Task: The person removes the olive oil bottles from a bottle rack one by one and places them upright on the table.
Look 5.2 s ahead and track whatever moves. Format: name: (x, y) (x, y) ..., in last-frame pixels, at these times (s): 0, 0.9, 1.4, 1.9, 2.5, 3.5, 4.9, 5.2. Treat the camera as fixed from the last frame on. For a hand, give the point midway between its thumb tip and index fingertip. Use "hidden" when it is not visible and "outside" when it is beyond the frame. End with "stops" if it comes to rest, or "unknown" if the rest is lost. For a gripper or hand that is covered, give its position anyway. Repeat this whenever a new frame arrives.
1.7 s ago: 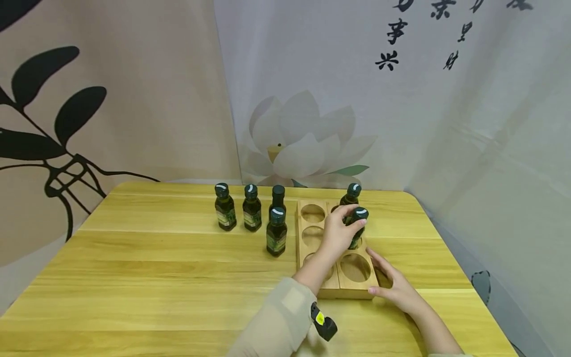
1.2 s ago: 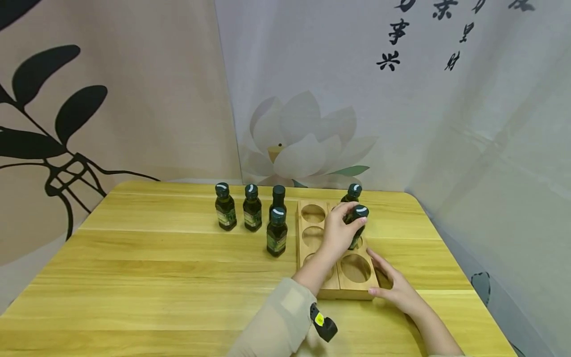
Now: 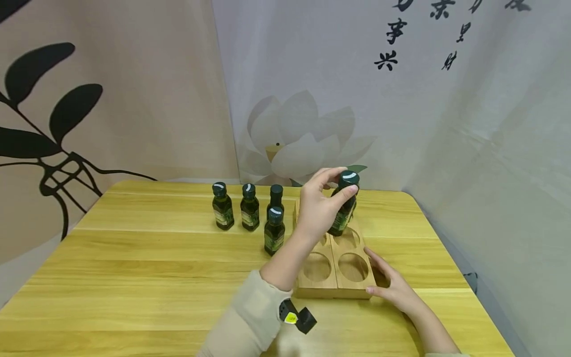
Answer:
dark green olive oil bottle: (344, 205) (278, 185) (253, 191) (249, 209) (247, 224) (247, 232) stops
left hand: (347, 179) (279, 158) (253, 165) (245, 183) (242, 202) (244, 203) (340, 197) (344, 189)

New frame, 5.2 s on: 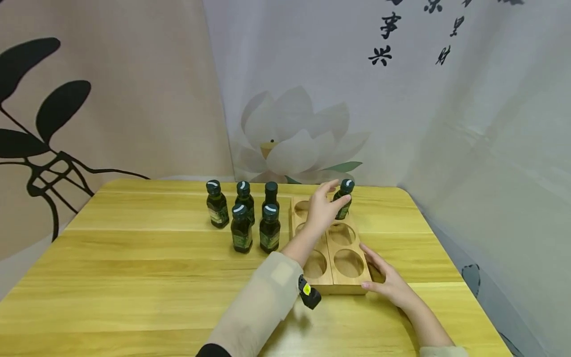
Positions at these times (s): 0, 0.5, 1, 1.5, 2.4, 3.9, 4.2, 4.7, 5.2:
dark green olive oil bottle: (342, 201) (342, 201) (342, 201) (343, 198) (346, 181) (256, 164) (230, 166) (205, 179) (206, 198)
left hand: (339, 186) (340, 182) (344, 183) (344, 179) (350, 154) (252, 126) (224, 129) (196, 146) (195, 169)

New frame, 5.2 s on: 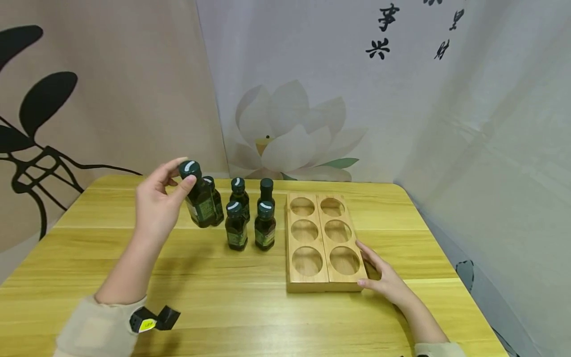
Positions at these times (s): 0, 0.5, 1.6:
dark green olive oil bottle: (199, 197) (201, 212) (206, 228)
left hand: (188, 168) (190, 186) (196, 206)

